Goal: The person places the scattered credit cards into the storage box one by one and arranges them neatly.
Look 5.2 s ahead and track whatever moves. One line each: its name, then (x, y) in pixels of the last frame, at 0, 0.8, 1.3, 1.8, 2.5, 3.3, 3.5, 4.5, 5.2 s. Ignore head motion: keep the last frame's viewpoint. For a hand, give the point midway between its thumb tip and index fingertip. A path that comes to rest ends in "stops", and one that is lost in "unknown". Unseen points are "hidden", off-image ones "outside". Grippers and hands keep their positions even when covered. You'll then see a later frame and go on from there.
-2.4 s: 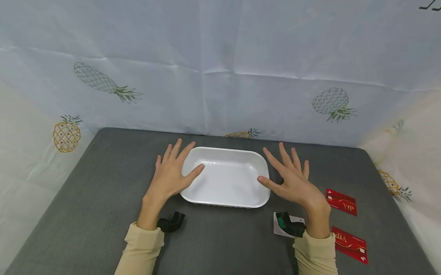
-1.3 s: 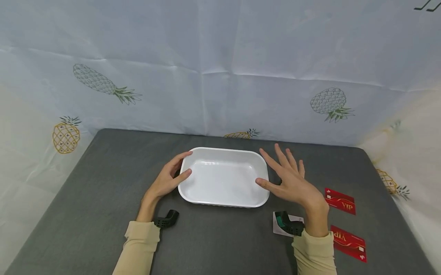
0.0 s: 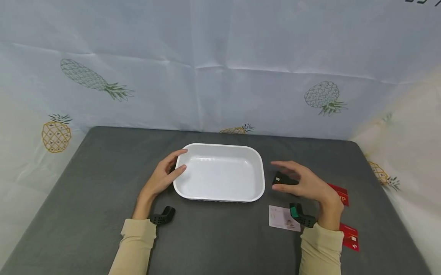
black card: (286, 180) (287, 183) (288, 184) (287, 184) (286, 183) (288, 181) (288, 179) (288, 166) (282, 162)
right hand: (275, 177) (287, 184) (290, 188) (290, 188) (289, 187) (287, 184) (287, 182) (289, 169) (282, 166)

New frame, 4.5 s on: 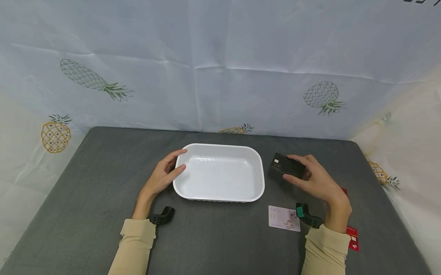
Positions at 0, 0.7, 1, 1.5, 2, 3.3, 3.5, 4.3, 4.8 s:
black card: (287, 166) (281, 162) (275, 160) (259, 159) (242, 161) (216, 164) (213, 164) (212, 167) (210, 168)
right hand: (288, 169) (282, 165) (276, 163) (260, 162) (241, 164) (214, 167) (211, 166) (209, 168) (206, 170)

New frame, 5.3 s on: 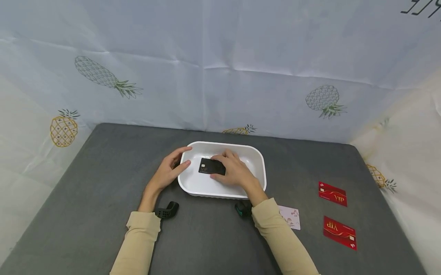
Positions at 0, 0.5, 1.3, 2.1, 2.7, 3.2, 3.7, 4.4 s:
right hand: (210, 169) (211, 166) (220, 166) (247, 163) (263, 161) (271, 161) (292, 161) (316, 173)

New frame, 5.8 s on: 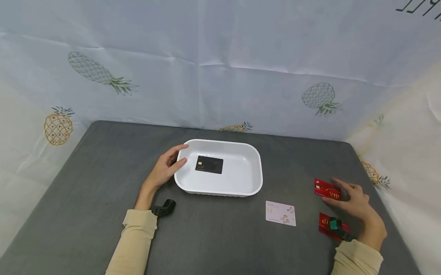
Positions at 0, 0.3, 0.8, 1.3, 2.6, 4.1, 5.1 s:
red VIP card: (328, 190) (327, 190) (327, 190) (328, 189) (326, 183) (306, 176) (298, 173)
right hand: (334, 189) (334, 190) (333, 192) (332, 191) (328, 185) (308, 178) (299, 174)

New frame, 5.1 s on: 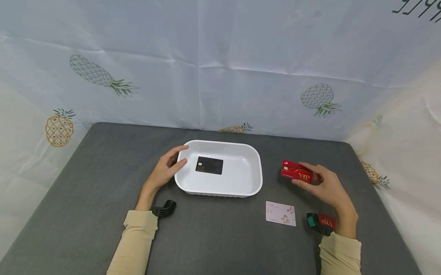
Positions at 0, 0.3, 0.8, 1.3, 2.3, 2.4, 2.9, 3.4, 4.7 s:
red VIP card: (297, 173) (296, 172) (293, 165) (283, 162) (257, 155) (256, 155) (246, 155) (236, 160) (238, 166)
right hand: (298, 174) (298, 173) (295, 168) (285, 164) (259, 157) (257, 157) (247, 158) (237, 163) (239, 167)

